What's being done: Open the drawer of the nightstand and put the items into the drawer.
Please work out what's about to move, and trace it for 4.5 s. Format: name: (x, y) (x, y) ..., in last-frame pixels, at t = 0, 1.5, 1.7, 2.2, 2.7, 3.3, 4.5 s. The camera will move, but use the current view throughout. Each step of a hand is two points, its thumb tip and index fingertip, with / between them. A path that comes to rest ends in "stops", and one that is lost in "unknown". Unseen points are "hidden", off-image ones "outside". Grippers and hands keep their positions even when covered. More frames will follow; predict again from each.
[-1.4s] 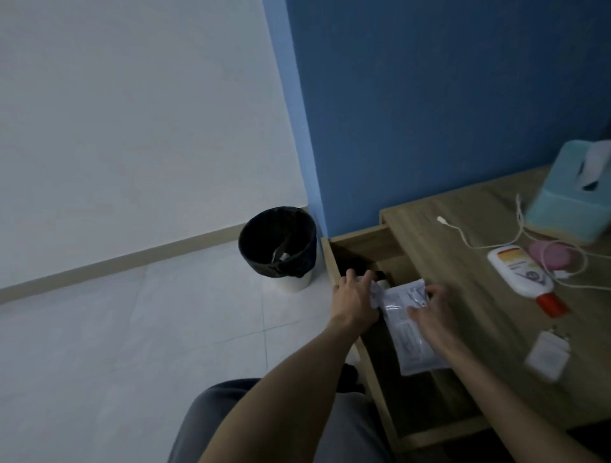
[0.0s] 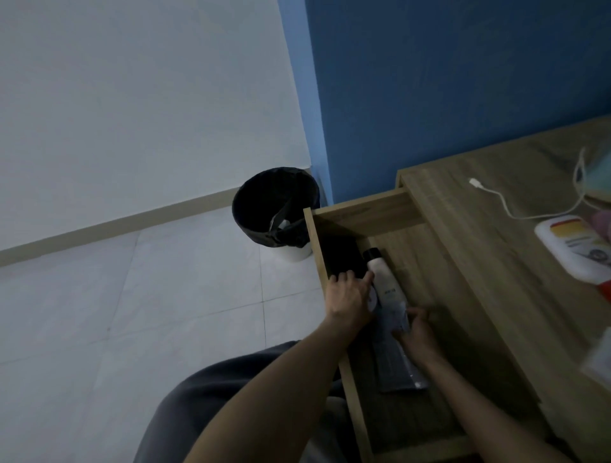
clear plastic packet: (395, 351) (416, 357) stops
white bottle with red cap: (579, 250) (580, 274) (552, 272) (395, 268) (391, 289) (383, 253) (379, 257)
white charger plug: (600, 361) (606, 339) (587, 337) (447, 306) (416, 334) (414, 342) (419, 352)
left hand: (375, 309)/(369, 268) (572, 268)/(586, 242) (536, 273)/(542, 240) (412, 284)/(390, 274) (402, 295)/(384, 286) (386, 252)/(371, 238) (419, 218)/(419, 200)
right hand: (396, 330)/(407, 315) (568, 346)/(610, 307) (558, 350)/(586, 308) (437, 323)/(444, 285) (406, 345)/(414, 307) (403, 352)/(414, 311) (426, 280)/(437, 267)

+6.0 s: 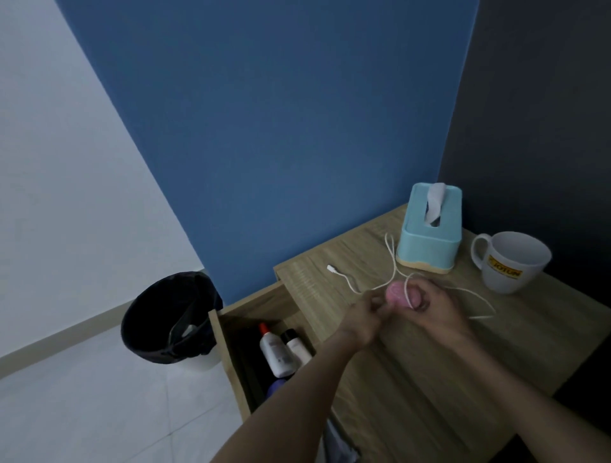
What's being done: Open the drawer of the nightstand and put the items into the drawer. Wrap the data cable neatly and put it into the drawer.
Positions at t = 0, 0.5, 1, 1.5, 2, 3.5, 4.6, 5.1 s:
round pink container: (404, 295) (372, 307) (319, 323) (306, 434) hidden hidden hidden hidden
white data cable: (397, 270) (397, 270) (397, 270) (397, 270) (397, 270) outside hidden hidden
left hand: (394, 304)/(385, 295) (370, 299)/(368, 294) (311, 320)/(298, 320) (259, 367)/(261, 367) (260, 357)/(265, 357) outside unknown
right hand: (392, 308)/(400, 288) (373, 331)/(385, 300) (305, 356)/(304, 314) (285, 440)/(286, 408) (281, 437)/(279, 403) outside unknown

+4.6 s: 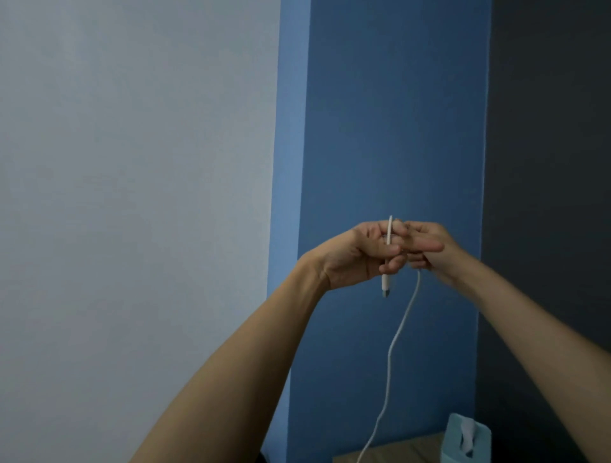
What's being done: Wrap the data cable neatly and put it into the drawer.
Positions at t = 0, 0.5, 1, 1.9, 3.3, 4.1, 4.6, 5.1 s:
white data cable: (406, 286) (389, 277) (366, 268) (399, 258) (420, 229) (428, 243) (447, 248) (418, 225)
left hand: (402, 261)/(409, 239) (393, 252)/(426, 200) (365, 245)/(399, 216) (409, 256)/(442, 240) (443, 223)/(475, 197) (444, 261)/(461, 261) (480, 255)/(513, 251) (432, 234)/(465, 211)
right hand: (385, 228)/(386, 244) (377, 248)/(383, 254) (360, 279)/(348, 287) (408, 284)/(406, 293) (421, 256)/(413, 268) (439, 260)/(444, 266) (449, 221)/(455, 233) (426, 282)/(430, 303)

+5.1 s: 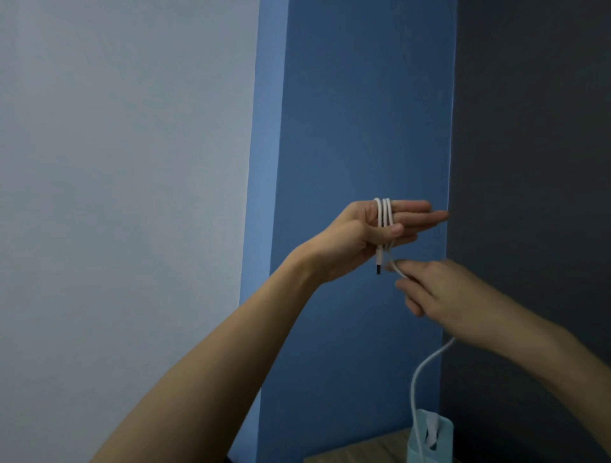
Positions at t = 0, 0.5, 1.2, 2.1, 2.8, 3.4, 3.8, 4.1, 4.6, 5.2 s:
white data cable: (385, 224) (401, 257) (401, 232) (385, 246) (389, 251) (383, 217) (398, 230) (406, 240) (418, 236) (396, 227)
left hand: (396, 232)/(426, 211) (411, 265)/(441, 265) (416, 250)/(445, 225) (394, 260)/(423, 254) (403, 260)/(421, 260) (402, 219)/(429, 197) (414, 232)/(439, 224) (423, 244)/(445, 249) (439, 238)/(467, 230) (411, 241)/(434, 226)
right hand: (389, 278)/(393, 297) (404, 224)/(404, 232) (404, 246)/(407, 252) (418, 246)/(414, 250) (415, 226)/(405, 230) (414, 256)/(404, 269) (447, 274)/(419, 280) (427, 245)/(419, 252) (440, 227)/(426, 230) (423, 267)/(434, 279)

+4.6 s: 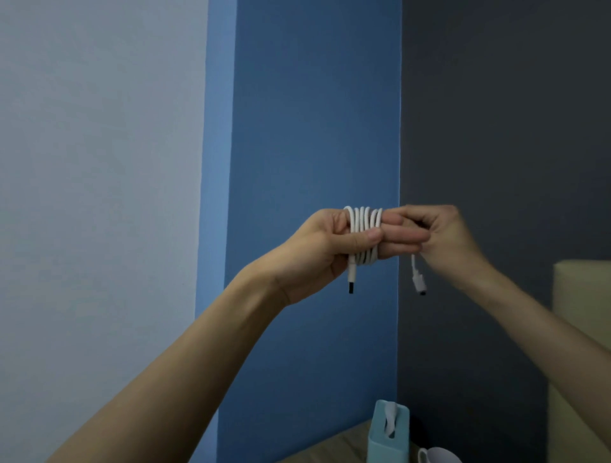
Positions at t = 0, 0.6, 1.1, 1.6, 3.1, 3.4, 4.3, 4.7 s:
white data cable: (364, 232) (343, 224) (372, 233) (361, 239) (352, 234) (357, 223) (345, 229) (344, 234)
left hand: (382, 234)/(406, 225) (358, 238)/(379, 221) (384, 257)/(396, 265) (381, 246)/(387, 266) (344, 192)/(369, 235) (363, 198)/(359, 191) (334, 203)/(353, 202) (334, 228)/(343, 220)
right hand: (385, 223)/(373, 226) (369, 263)/(380, 274) (374, 215)/(355, 213) (378, 228)/(346, 215) (376, 214)/(351, 208) (362, 202)/(351, 214) (343, 230)/(352, 233) (340, 234)/(357, 234)

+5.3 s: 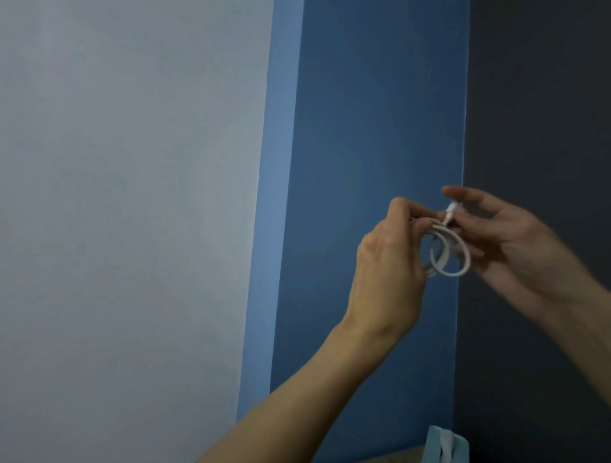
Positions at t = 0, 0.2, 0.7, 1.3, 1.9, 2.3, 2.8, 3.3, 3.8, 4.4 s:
white data cable: (441, 249) (432, 268) (424, 276) (416, 254) (430, 236) (440, 241) (415, 253) (395, 247) (426, 259) (432, 254)
left hand: (421, 222)/(430, 229) (417, 239)/(426, 249) (420, 247)/(433, 246) (395, 230)/(415, 225) (402, 224)/(421, 217) (420, 232)/(436, 222) (385, 223)/(408, 228) (389, 219)/(398, 217) (417, 231)/(420, 237) (420, 229)/(428, 232)
right hand: (456, 211)/(441, 188) (507, 190)/(476, 172) (531, 177)/(507, 174) (469, 283)/(417, 232) (448, 217)/(446, 220) (417, 251)/(415, 236) (501, 244)/(470, 230) (501, 264)/(464, 246) (445, 258)/(449, 231) (440, 261)/(413, 251)

